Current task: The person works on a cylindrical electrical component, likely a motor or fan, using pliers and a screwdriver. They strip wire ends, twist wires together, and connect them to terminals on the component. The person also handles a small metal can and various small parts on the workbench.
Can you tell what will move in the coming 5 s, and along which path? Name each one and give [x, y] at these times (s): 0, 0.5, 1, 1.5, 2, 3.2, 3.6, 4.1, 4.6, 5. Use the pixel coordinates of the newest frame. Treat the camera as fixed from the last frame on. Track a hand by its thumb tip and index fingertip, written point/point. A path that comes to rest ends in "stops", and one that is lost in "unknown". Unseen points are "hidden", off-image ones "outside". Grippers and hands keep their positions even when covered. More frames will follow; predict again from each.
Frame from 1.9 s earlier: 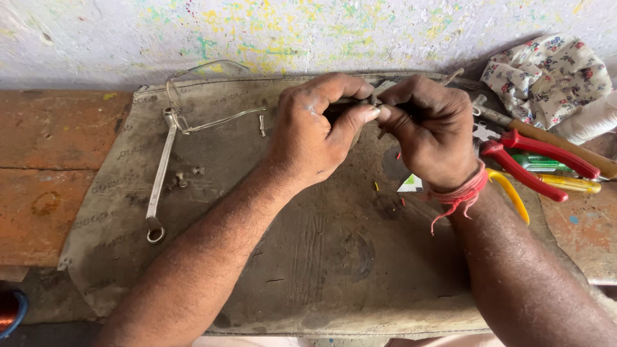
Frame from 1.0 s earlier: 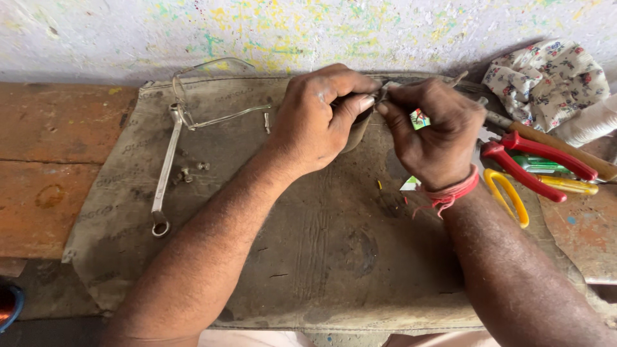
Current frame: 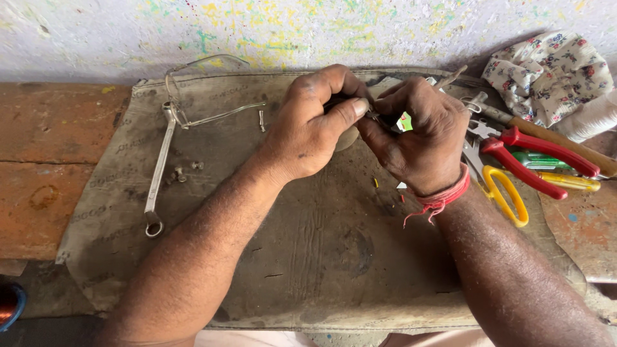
red-handled pliers: [528, 154] [528, 154] [528, 154] [528, 154] [528, 154] [517, 153] [533, 134] [411, 161] [401, 161] [478, 136]
grey sheathed electrical cable: [373, 114] [371, 99] [382, 103] [391, 111] [392, 132] [381, 99] [378, 100] [378, 101] [377, 111] [380, 112]
cylindrical metal can housing: [347, 133] [349, 128] [352, 121] [329, 113] [297, 101] stops
left hand: [362, 106]/[361, 108] [387, 113]/[372, 84] [351, 94]/[362, 80] [365, 107]/[359, 119] [380, 137]/[390, 126] [362, 102]/[367, 105] [366, 111]/[354, 106] [371, 112]/[358, 103] [375, 120]/[365, 111] [364, 101]/[356, 103]
right hand: [360, 114]/[389, 110] [356, 115]/[385, 82] [511, 179]/[523, 146] [480, 152]/[489, 140] [400, 144]/[405, 139] [544, 189]/[529, 142] [557, 139]/[536, 126] [403, 189]/[411, 176] [392, 185]/[390, 155] [450, 149]/[439, 149]

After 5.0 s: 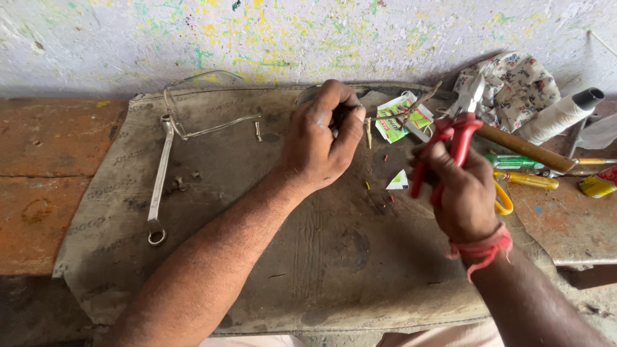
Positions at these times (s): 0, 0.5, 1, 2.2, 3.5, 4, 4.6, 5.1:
red-handled pliers: [456, 138] [389, 182] [398, 170] [509, 112] [483, 153] stops
grey sheathed electrical cable: [372, 119] [375, 117] [375, 116] [380, 120] [351, 101] [354, 114] stops
left hand: [358, 109]/[351, 111] [363, 117]/[356, 118] [365, 121]/[359, 125] [371, 134]/[376, 125] [342, 109]/[337, 101] [347, 122]/[348, 107] [352, 122]/[347, 107] [352, 123]/[350, 113]
right hand: [432, 152]/[421, 152] [385, 210]/[367, 183] [387, 192]/[377, 177] [483, 130]/[497, 139] [354, 108]/[359, 105] [365, 116]/[364, 112] [363, 117]/[364, 117] [359, 120]/[362, 119]

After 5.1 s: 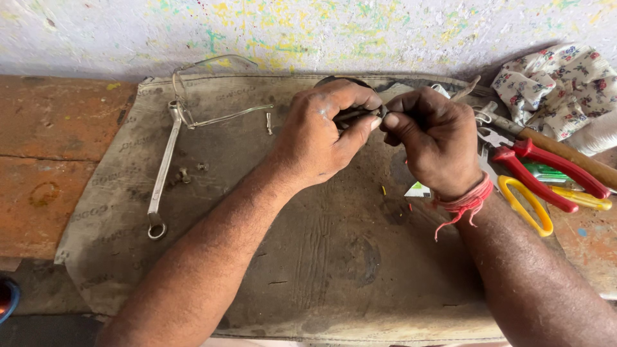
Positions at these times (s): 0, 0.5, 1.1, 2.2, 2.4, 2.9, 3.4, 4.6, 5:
cylindrical metal can housing: [343, 93] [343, 93] [343, 93] [358, 104] [355, 102] [355, 136] [364, 122] [342, 98] [342, 98]
left hand: [377, 121]/[375, 109] [373, 116]/[371, 106] [375, 121]/[372, 108] [370, 108]/[366, 110] [372, 107]/[367, 110] [370, 112]/[366, 95] [377, 111]/[364, 112] [375, 121]/[371, 122] [374, 119]/[385, 99]
right hand: [386, 117]/[390, 116] [383, 120]/[387, 116] [387, 118]/[389, 116] [373, 125]/[390, 117] [369, 125]/[392, 122] [377, 119]/[392, 112] [368, 122]/[390, 116] [416, 109]/[422, 103] [409, 117]/[416, 114]

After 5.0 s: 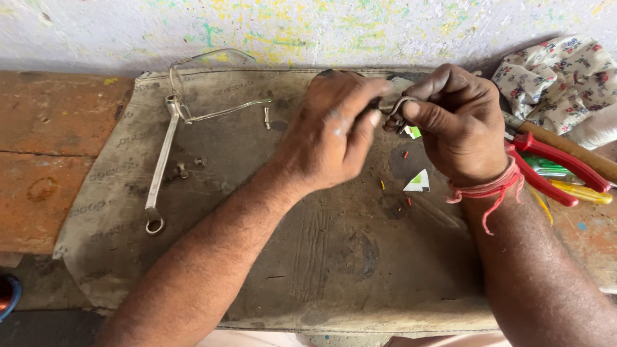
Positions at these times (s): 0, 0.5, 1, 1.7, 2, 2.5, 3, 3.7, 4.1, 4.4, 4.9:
grey sheathed electrical cable: [397, 104] [398, 105] [395, 109] [391, 113] [395, 107] [407, 110] [407, 101] [388, 109] [402, 83] [401, 95] [377, 112]
left hand: [377, 111]/[389, 90] [383, 114]/[383, 107] [378, 135]/[366, 136] [377, 115]/[366, 117] [381, 115]/[376, 99] [380, 117]/[392, 105] [376, 111]/[388, 87] [354, 27]/[357, 47] [399, 85]/[392, 90] [400, 87]/[391, 99] [343, 22]/[350, 45]
right hand: [413, 108]/[420, 105] [431, 106]/[420, 107] [412, 134]/[408, 132] [416, 120]/[410, 131] [423, 100]/[419, 107] [437, 92]/[421, 117] [439, 93]/[435, 90] [412, 99]/[423, 106] [399, 102]/[424, 72] [390, 104]/[404, 105] [372, 133]/[378, 146]

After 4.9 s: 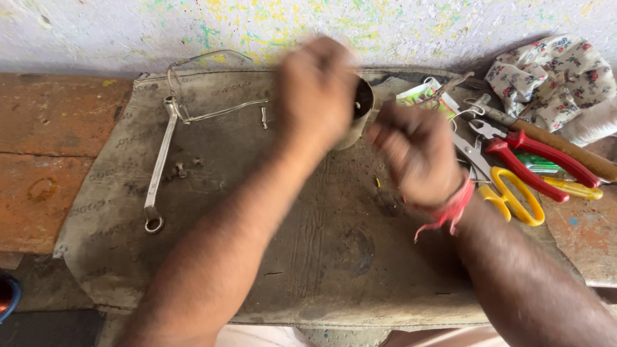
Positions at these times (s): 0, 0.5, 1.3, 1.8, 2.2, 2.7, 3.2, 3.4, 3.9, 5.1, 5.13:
grey sheathed electrical cable: [374, 112] [388, 113] [402, 111] [391, 109] [397, 113] [387, 118] [404, 141] [404, 142] [401, 112] [413, 110] [413, 110]
left hand: [341, 25]/[348, 47] [376, 91]/[371, 67] [384, 112]/[396, 107] [374, 112]/[392, 88] [381, 129]/[385, 109] [376, 125]/[377, 118] [405, 147]/[398, 148] [395, 146]/[393, 148] [386, 123]/[391, 119] [412, 125]/[399, 126] [411, 124]/[399, 126]
right hand: [369, 131]/[375, 145] [402, 116]/[409, 120] [420, 103]/[417, 117] [406, 107]/[414, 104] [425, 106]/[438, 106] [390, 124]/[394, 107] [419, 142]/[414, 155] [432, 131]/[415, 151] [397, 121]/[423, 99] [406, 125]/[420, 134] [405, 127]/[420, 135]

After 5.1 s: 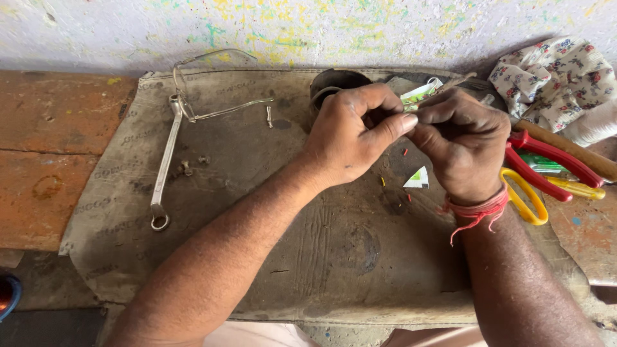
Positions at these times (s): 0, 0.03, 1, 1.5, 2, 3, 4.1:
red-handled pliers: [535, 157] [535, 157] [535, 157] [535, 157] [535, 157] [535, 157] [526, 141]
grey sheathed electrical cable: [415, 108] [414, 108] [351, 102] [341, 99] [398, 123] [353, 104] [377, 102]
left hand: [413, 123]/[400, 124] [413, 122]/[400, 124] [341, 56]/[339, 75] [322, 42]/[324, 60] [402, 131]/[400, 116] [341, 52]/[342, 54] [370, 96]/[374, 108]
right hand: [408, 123]/[422, 132] [407, 125]/[422, 133] [379, 167]/[393, 172] [380, 180]/[393, 177] [408, 114]/[415, 110] [383, 190]/[397, 187] [514, 150]/[540, 135]

